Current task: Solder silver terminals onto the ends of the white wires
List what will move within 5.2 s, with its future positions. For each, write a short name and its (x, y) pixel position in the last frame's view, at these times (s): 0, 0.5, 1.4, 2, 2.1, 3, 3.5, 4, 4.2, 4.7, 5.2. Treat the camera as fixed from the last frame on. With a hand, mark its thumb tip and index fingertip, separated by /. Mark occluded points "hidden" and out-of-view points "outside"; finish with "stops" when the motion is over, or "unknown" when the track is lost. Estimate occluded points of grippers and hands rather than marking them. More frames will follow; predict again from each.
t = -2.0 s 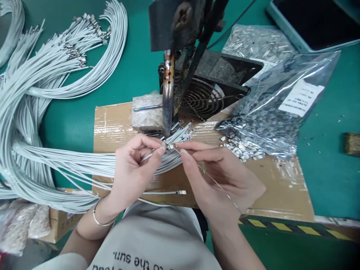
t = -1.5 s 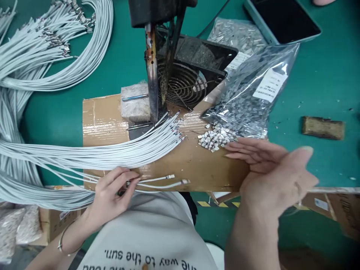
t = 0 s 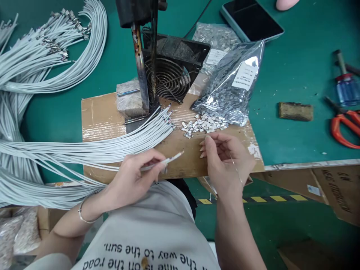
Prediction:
white wire: (151, 167) (144, 165) (136, 161) (143, 159) (141, 157) (143, 157) (144, 161) stops
thin solder wire: (232, 162) (227, 156) (193, 162) (202, 158) (197, 159) (192, 157) (200, 157) (191, 158) (195, 155) (187, 158) (188, 156)
small silver terminal: (196, 143) (196, 148) (164, 157) (175, 153) (170, 155) (164, 152) (173, 151) (162, 158) (170, 154) (160, 156) (165, 162)
left hand: (162, 164)/(166, 166) (160, 160)/(160, 159) (155, 148)/(158, 160) (161, 153)/(163, 164) (157, 147)/(157, 157) (162, 151)/(156, 154) (163, 153)/(156, 161) (160, 153)/(153, 165) (158, 154)/(153, 165) (157, 153)/(151, 160) (161, 159)/(153, 164)
right hand: (205, 137)/(205, 137) (196, 142)/(197, 141) (165, 154)/(159, 151) (175, 149)/(172, 148) (171, 151)/(166, 149) (165, 150)/(159, 147) (175, 146)/(167, 145) (160, 155)/(160, 156) (171, 146)/(170, 151) (160, 154)/(156, 150) (160, 158)/(161, 159)

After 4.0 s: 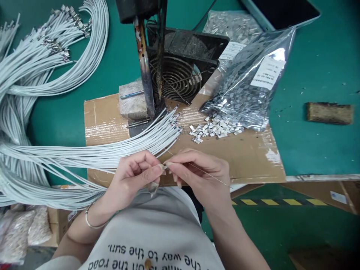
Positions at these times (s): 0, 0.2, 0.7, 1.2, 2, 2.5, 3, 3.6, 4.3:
thin solder wire: (201, 170) (206, 167) (197, 171) (197, 168) (192, 183) (200, 170) (208, 166) (202, 166) (206, 163)
small silver terminal: (168, 168) (177, 165) (166, 166) (172, 173) (168, 160) (168, 161) (176, 158) (170, 163) (175, 157)
left hand: (166, 164)/(158, 175) (164, 164)/(158, 175) (163, 162)/(156, 169) (167, 169)/(158, 174) (163, 160)/(161, 169) (162, 158)/(160, 163) stops
right hand: (166, 164)/(166, 167) (178, 155)/(177, 161) (166, 163)/(162, 161) (165, 168)/(167, 171) (169, 163)/(165, 162) (169, 162)/(165, 158) (178, 155)/(174, 156) (171, 159)/(170, 158) (176, 153)/(177, 151)

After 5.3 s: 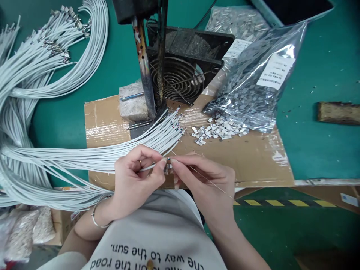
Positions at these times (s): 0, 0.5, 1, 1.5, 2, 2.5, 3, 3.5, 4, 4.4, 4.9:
white wire: (146, 168) (146, 170) (146, 170) (147, 167) (147, 165) (144, 158) (136, 150) (134, 145) (132, 139) stops
thin solder wire: (206, 178) (201, 191) (215, 174) (211, 171) (210, 170) (209, 169) (199, 165) (194, 154) (193, 147) (193, 143) (193, 144)
small silver terminal: (170, 164) (169, 163) (178, 161) (174, 159) (173, 158) (171, 151) (160, 137) (157, 132) (155, 126) (155, 123) (155, 123)
left hand: (164, 160)/(160, 165) (165, 163)/(159, 168) (167, 163)/(161, 168) (168, 160)/(163, 165) (168, 160)/(163, 165) (164, 153)/(159, 156) (156, 143)/(150, 145) (153, 138)/(148, 140) (151, 129)/(147, 132) stops
right hand: (172, 162)/(169, 163) (178, 168)/(168, 167) (181, 159)/(180, 158) (178, 157)/(174, 155) (176, 156)/(171, 154) (194, 150)/(186, 135) (174, 148)/(178, 154) (170, 139)/(174, 147) (167, 134)/(171, 140) (167, 131)/(170, 136) (168, 132)/(172, 137)

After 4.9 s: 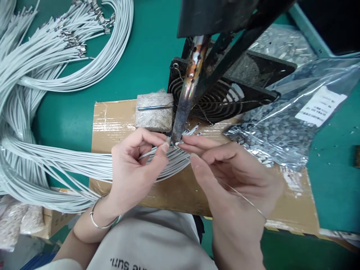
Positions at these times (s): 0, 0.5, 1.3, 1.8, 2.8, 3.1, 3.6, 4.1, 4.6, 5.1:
right hand: (189, 156)/(198, 167) (188, 155)/(194, 166) (187, 157)/(194, 166) (188, 155)/(194, 165) (186, 155)/(192, 165) (187, 155)/(193, 164) (186, 155)/(191, 163) stops

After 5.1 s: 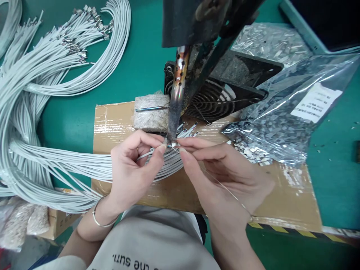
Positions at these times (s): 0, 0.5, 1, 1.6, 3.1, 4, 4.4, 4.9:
white wire: (144, 155) (144, 155) (144, 156) (144, 156) (151, 186) hidden hidden hidden
white wire: hidden hidden hidden hidden hidden (158, 205) (162, 199) (158, 190)
thin solder wire: (214, 178) (213, 179) (212, 180) (210, 180) (222, 201) (261, 213) (257, 205) (274, 212)
small silver terminal: (173, 144) (174, 146) (174, 146) (173, 146) (181, 175) hidden hidden hidden
small silver terminal: hidden hidden hidden hidden hidden (213, 163) (213, 163) (223, 172)
left hand: (167, 147)/(164, 152) (167, 147)/(165, 153) (166, 147)/(165, 154) (166, 147)/(164, 153) (170, 176)/(169, 182) (144, 205)/(150, 206) (189, 195)/(180, 198) (179, 184)/(184, 172)
right hand: (182, 153)/(185, 160) (180, 153)/(184, 159) (180, 154)/(181, 157) (179, 154)/(181, 158) (190, 169)/(190, 185) (217, 165)/(216, 166) (218, 165)/(215, 165) (222, 170)/(224, 169)

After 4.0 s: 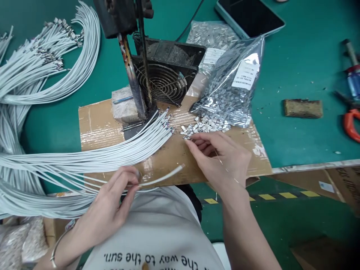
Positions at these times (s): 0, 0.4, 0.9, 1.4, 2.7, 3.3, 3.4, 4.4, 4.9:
white wire: (147, 184) (146, 173) (142, 167) (141, 168) (145, 168) (139, 162) (139, 162) (141, 164) (137, 162)
thin solder wire: (224, 167) (222, 162) (228, 160) (193, 161) (199, 166) (182, 165) (193, 163) (196, 163) (192, 164)
small silver terminal: (187, 138) (187, 139) (192, 141) (163, 158) (166, 163) (158, 154) (162, 154) (163, 158) (160, 157)
left hand: (135, 187)/(140, 185) (167, 163)/(162, 171) (157, 156)/(163, 149) (160, 158)/(155, 167) (160, 161)/(157, 172) (156, 150)/(154, 154) (157, 152)/(153, 156) (159, 157)/(155, 159) (154, 153)/(151, 157)
right hand: (190, 139)/(189, 139) (191, 139)/(189, 140) (191, 140)/(193, 139) (165, 159)/(162, 156) (164, 160)/(166, 163) (163, 156)/(155, 153) (165, 153)/(160, 152) (162, 157)/(161, 158) (166, 156)/(161, 152)

